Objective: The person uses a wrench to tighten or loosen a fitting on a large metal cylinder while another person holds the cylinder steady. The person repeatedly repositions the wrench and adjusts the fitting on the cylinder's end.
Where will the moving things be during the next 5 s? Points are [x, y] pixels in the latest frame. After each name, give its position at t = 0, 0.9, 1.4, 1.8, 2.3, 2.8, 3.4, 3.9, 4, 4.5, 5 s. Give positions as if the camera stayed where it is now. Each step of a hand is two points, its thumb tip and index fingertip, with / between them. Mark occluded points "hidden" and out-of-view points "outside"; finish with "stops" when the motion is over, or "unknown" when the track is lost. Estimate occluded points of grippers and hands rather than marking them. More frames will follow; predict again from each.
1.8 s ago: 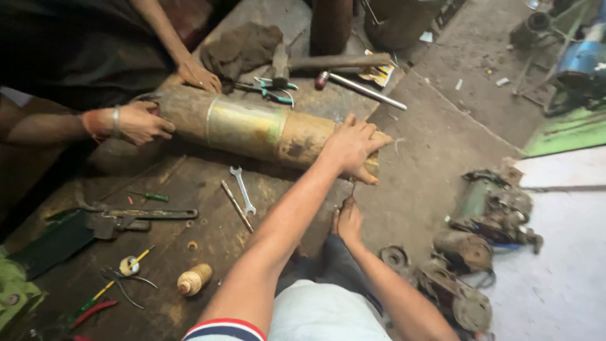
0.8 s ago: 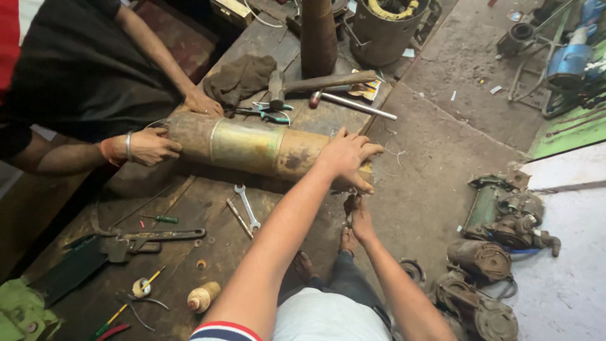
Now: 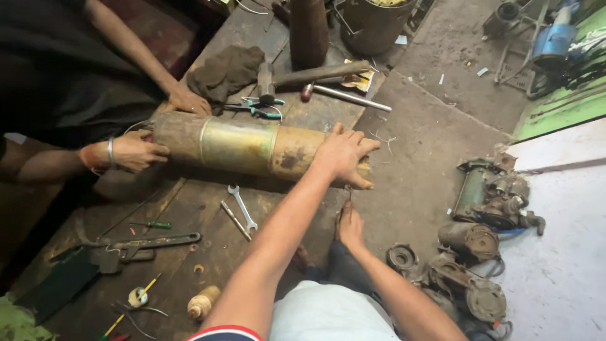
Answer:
silver offset ring wrench: [347, 208] [358, 201] [349, 206] [352, 219] [358, 229] [360, 239] [371, 216] [355, 208] [356, 210] [355, 218] [363, 228]
large rusty metal cylinder: [258, 150] [267, 152] [262, 153] [264, 153] [260, 157] [260, 164] [265, 159] stops
left hand: [367, 187]/[378, 142] [373, 188]/[384, 143] [370, 189]/[381, 143] [336, 203]/[361, 161] [349, 181]/[362, 164] [351, 178]/[363, 163] [349, 201]/[364, 166] [345, 196]/[363, 162] [344, 199]/[363, 164] [347, 190]/[362, 167] [352, 182]/[361, 166]
right hand: [348, 199]/[342, 213] [363, 192]/[356, 201] [356, 201]/[344, 210] [339, 235]/[350, 227] [345, 248]/[358, 239] [346, 254]/[351, 246] [366, 224]/[374, 202] [349, 218]/[364, 198] [348, 215]/[359, 196] [343, 228]/[354, 221] [347, 244]/[361, 235]

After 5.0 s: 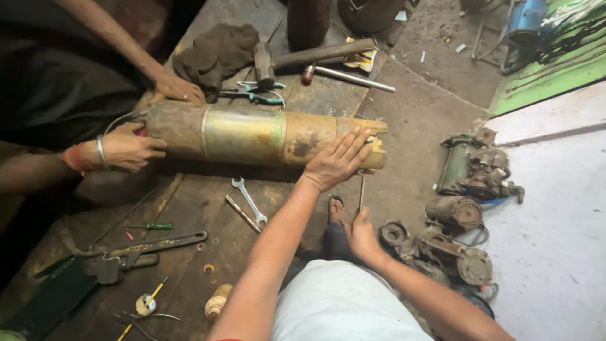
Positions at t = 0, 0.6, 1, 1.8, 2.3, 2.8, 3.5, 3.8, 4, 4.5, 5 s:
silver offset ring wrench: [361, 207] [365, 207] [373, 188] [365, 187] [369, 202] [376, 209] [384, 190] [367, 189] [362, 182] stops
large rusty metal cylinder: [265, 136] [270, 133] [281, 139] [282, 134] [269, 132] [271, 134] [281, 138] [284, 143] [285, 143] [278, 136] [272, 139]
left hand: [357, 159]/[366, 142] [358, 159]/[372, 139] [362, 173]/[374, 138] [362, 173]/[378, 137] [363, 159]/[376, 140] [366, 159]/[377, 140] [361, 175]/[381, 140] [360, 177]/[380, 142] [360, 178]/[378, 143] [357, 178]/[376, 141] [359, 160]/[371, 141]
right hand: [346, 223]/[360, 213] [353, 202]/[350, 211] [374, 193]/[373, 180] [359, 195]/[365, 183] [355, 221]/[366, 212] [361, 226]/[374, 217] [388, 184]/[378, 192] [374, 183]/[366, 191] [367, 176]/[359, 180] [365, 177]/[356, 188] [358, 180]/[355, 186]

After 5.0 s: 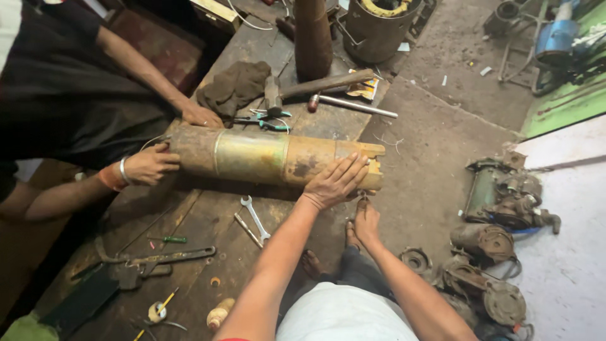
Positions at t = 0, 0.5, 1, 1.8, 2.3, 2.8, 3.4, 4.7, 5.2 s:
silver offset ring wrench: [364, 207] [363, 213] [423, 179] [409, 137] [402, 129] [403, 123] [396, 127] [437, 183] [414, 238]
large rusty metal cylinder: [271, 159] [273, 162] [279, 144] [302, 183] [290, 180] [284, 172] [294, 177] [298, 192] [290, 204]
left hand: [354, 183]/[364, 165] [354, 188]/[367, 168] [393, 155]/[382, 136] [399, 200]/[390, 195] [402, 188]/[395, 181] [399, 180]/[393, 173] [414, 182]/[405, 168] [384, 219]/[380, 210] [362, 231]/[362, 216]
right hand: [360, 203]/[358, 209] [370, 200]/[354, 206] [422, 178]/[419, 180] [414, 164]/[406, 164] [409, 136]/[407, 115] [402, 132]/[405, 107] [404, 155]/[391, 144] [418, 185]/[414, 182] [401, 231]/[400, 240]

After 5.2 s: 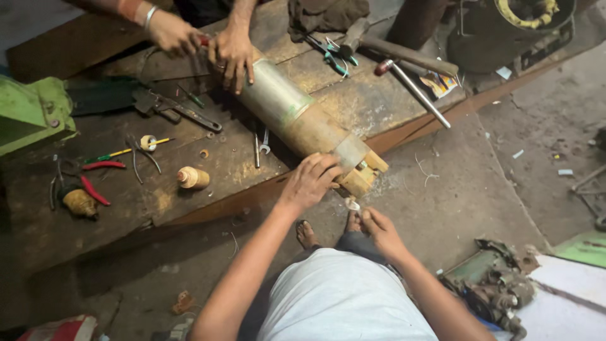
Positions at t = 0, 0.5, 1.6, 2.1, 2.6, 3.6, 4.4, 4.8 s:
silver offset ring wrench: [371, 225] [333, 221] [321, 230] [320, 224] [334, 210] [331, 207] [329, 206] [319, 234]
left hand: [333, 182]/[342, 168] [329, 194]/[364, 161] [330, 192]/[364, 152] [325, 189]/[357, 149] stops
right hand: [365, 212]/[359, 219] [342, 205]/[335, 208] [347, 198]/[337, 202] [351, 214]/[338, 214] [341, 203]/[330, 204] [342, 199]/[328, 204] [341, 200]/[326, 204] [350, 215]/[332, 221]

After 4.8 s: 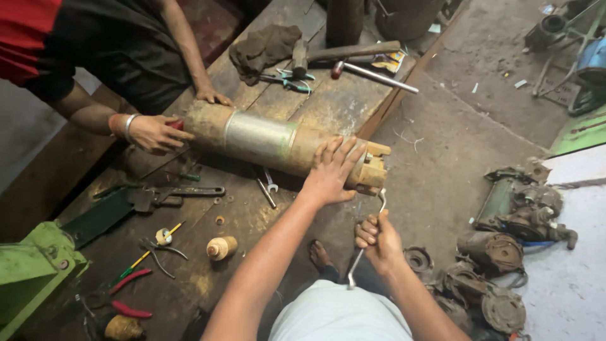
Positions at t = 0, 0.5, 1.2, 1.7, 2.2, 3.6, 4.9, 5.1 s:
silver offset ring wrench: [366, 239] [367, 219] [368, 237] [358, 227] [366, 216] [360, 237] [364, 212] [357, 210]
right hand: [384, 207]/[372, 221] [376, 211]/[364, 219] [381, 205]/[371, 220] [366, 197]/[353, 212] [373, 206]/[361, 216] [365, 200]/[360, 215] [368, 202]/[359, 209] [361, 199]/[351, 210]

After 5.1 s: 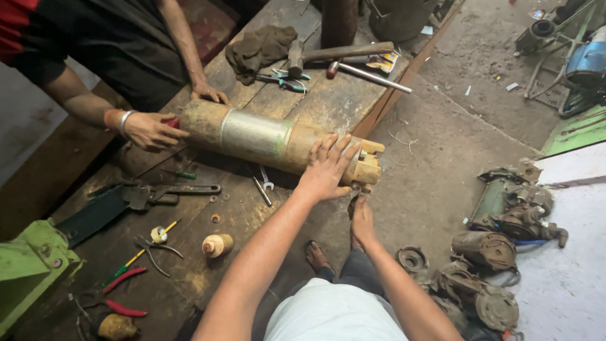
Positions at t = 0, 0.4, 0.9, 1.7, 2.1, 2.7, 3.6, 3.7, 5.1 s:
silver offset ring wrench: [357, 210] [365, 232] [368, 227] [373, 236] [363, 217] [365, 235] [353, 209] [356, 237] [358, 224]
left hand: [348, 192]/[357, 145] [346, 195]/[356, 145] [346, 195]/[356, 145] [345, 195]/[355, 146] [345, 196]/[355, 146] [344, 195]/[356, 146] [344, 194]/[356, 145] [346, 195]/[356, 146] [344, 190]/[361, 166]
right hand: [360, 199]/[351, 211] [371, 198]/[363, 211] [374, 210]/[363, 226] [382, 214]/[371, 229] [367, 210]/[361, 219] [371, 204]/[365, 216] [356, 205]/[347, 218] [359, 212]/[352, 227] [351, 202]/[351, 212]

